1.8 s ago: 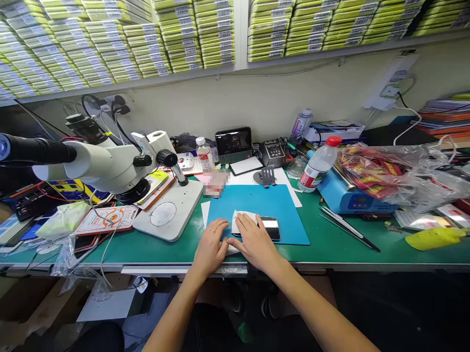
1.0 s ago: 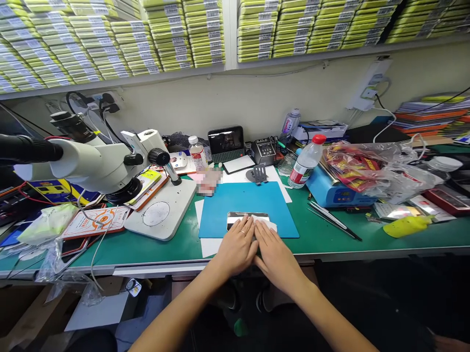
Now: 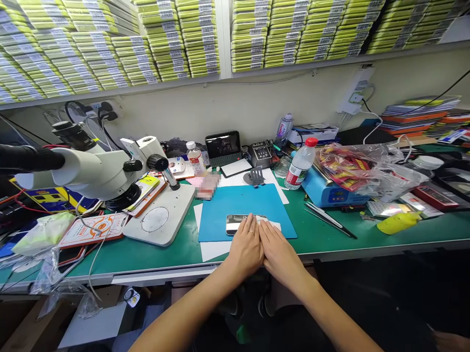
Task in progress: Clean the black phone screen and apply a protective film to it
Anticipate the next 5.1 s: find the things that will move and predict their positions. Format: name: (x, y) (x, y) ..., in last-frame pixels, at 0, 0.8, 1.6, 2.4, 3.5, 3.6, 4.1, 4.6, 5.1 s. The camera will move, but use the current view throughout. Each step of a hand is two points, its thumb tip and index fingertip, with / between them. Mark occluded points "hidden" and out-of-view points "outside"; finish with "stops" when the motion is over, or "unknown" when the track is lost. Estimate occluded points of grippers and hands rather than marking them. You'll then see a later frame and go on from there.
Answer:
white cleaning cloth: (266, 226) (260, 226) (252, 222) (243, 215) (263, 224) (260, 222) (255, 220) (244, 219) (239, 218)
left hand: (262, 237)/(261, 218) (257, 237)/(256, 219) (250, 239)/(251, 219) (237, 233)/(237, 216) (273, 244)/(269, 225) (267, 237)/(264, 220) (265, 240)/(262, 221) (249, 239)/(248, 219) (246, 236)/(243, 218)
right hand: (263, 243)/(255, 221) (258, 244)/(251, 221) (250, 241)/(240, 223) (239, 240)/(235, 219) (254, 250)/(253, 223) (248, 244)/(247, 217) (248, 247)/(245, 220) (233, 249)/(228, 223) (229, 254)/(224, 223)

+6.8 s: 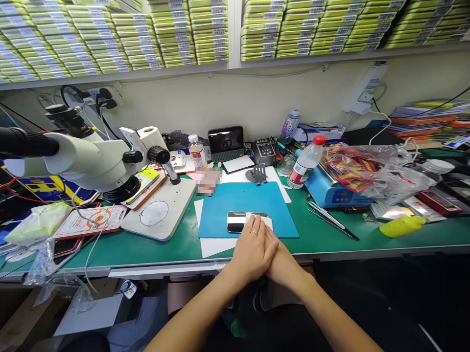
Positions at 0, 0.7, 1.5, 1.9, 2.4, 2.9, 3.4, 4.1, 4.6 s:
white cleaning cloth: (260, 221) (258, 222) (260, 220) (243, 214) (243, 213) (261, 214) (258, 220) (261, 219) (248, 220)
left hand: (276, 241)/(264, 220) (272, 242)/(261, 222) (273, 239)/(264, 219) (251, 228)/(245, 212) (250, 223)/(245, 209) (270, 228)/(265, 214) (271, 239)/(262, 220) (274, 236)/(265, 217) (261, 239)/(251, 220)
right hand: (251, 247)/(245, 223) (250, 249)/(244, 225) (252, 246)/(245, 221) (231, 240)/(223, 217) (231, 238)/(222, 214) (249, 239)/(242, 214) (248, 248)/(243, 223) (252, 243)/(245, 220) (240, 245)/(232, 224)

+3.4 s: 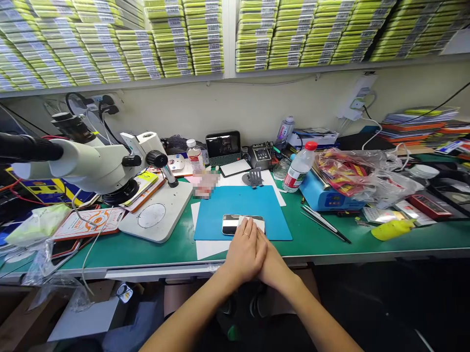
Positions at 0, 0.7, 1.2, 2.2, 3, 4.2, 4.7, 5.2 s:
white cleaning cloth: (252, 222) (255, 220) (242, 222) (256, 205) (257, 207) (260, 204) stops
left hand: (264, 240)/(257, 222) (267, 237)/(259, 219) (255, 240)/(246, 221) (229, 234)/(226, 209) (227, 235)/(229, 211) (228, 234)/(231, 211) (228, 234)/(231, 213) (223, 232)/(229, 216)
right hand: (243, 250)/(237, 225) (246, 244)/(239, 222) (235, 246)/(227, 225) (254, 210)/(250, 205) (248, 212)/(249, 212) (240, 226)/(237, 213) (231, 214)/(229, 216) (227, 225)/(232, 224)

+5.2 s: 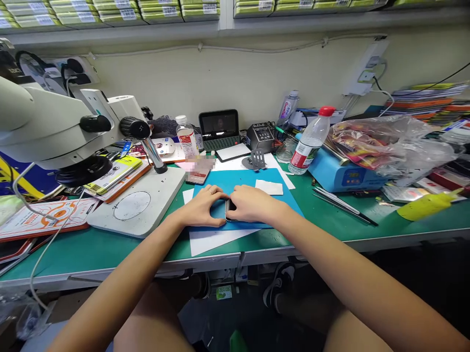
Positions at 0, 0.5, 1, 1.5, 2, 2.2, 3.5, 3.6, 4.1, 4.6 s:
right hand: (229, 212)/(235, 210) (230, 221)/(227, 210) (227, 223)/(226, 210) (225, 222)/(225, 208) (224, 222)/(226, 209) (224, 222)/(226, 210) (225, 221)/(228, 210) (226, 221)/(229, 210) (225, 220)/(230, 209) (232, 227)/(233, 205)

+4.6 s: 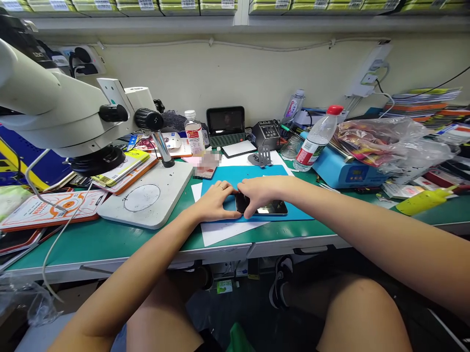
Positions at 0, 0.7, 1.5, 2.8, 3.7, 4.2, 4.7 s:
white cleaning cloth: (275, 182) (275, 182) (275, 182) (275, 182) (280, 178) (296, 174) (301, 175)
clear black-edged screen protector: (261, 204) (261, 202) (244, 172) (241, 178) (248, 178) (251, 177) (252, 182)
left hand: (241, 216)/(240, 197) (241, 216)/(240, 196) (244, 198)/(234, 190) (231, 190)/(227, 178) (247, 189)/(242, 170) (247, 186)/(246, 173) (247, 190)/(247, 176)
right hand: (245, 220)/(243, 200) (249, 213)/(248, 200) (234, 179)/(226, 164) (244, 182)/(237, 163) (284, 176)/(283, 179) (292, 173)/(289, 176) (293, 172)/(290, 176)

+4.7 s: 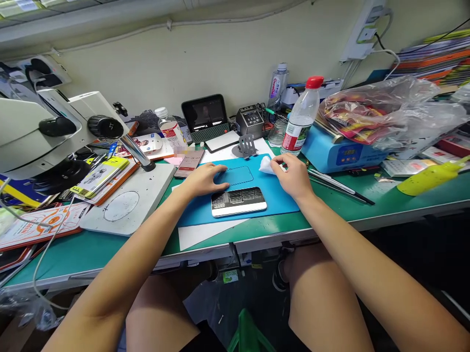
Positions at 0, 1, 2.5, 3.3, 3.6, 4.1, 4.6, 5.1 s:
white cleaning cloth: (269, 165) (243, 198) (257, 168) (248, 197) (249, 194) (244, 192) (238, 198) (224, 205)
left hand: (228, 185)/(228, 170) (223, 221)/(225, 187) (220, 210)/(221, 192) (219, 209)/(222, 192) (201, 185)/(219, 179) (192, 177)/(203, 162) (204, 181)/(212, 176) (200, 179)/(208, 177)
right hand: (272, 161)/(270, 165) (242, 219)/(242, 193) (264, 173)/(265, 177) (234, 225)/(245, 194) (229, 220)/(246, 190) (221, 211)/(240, 185) (218, 231)/(228, 197) (204, 244)/(214, 206)

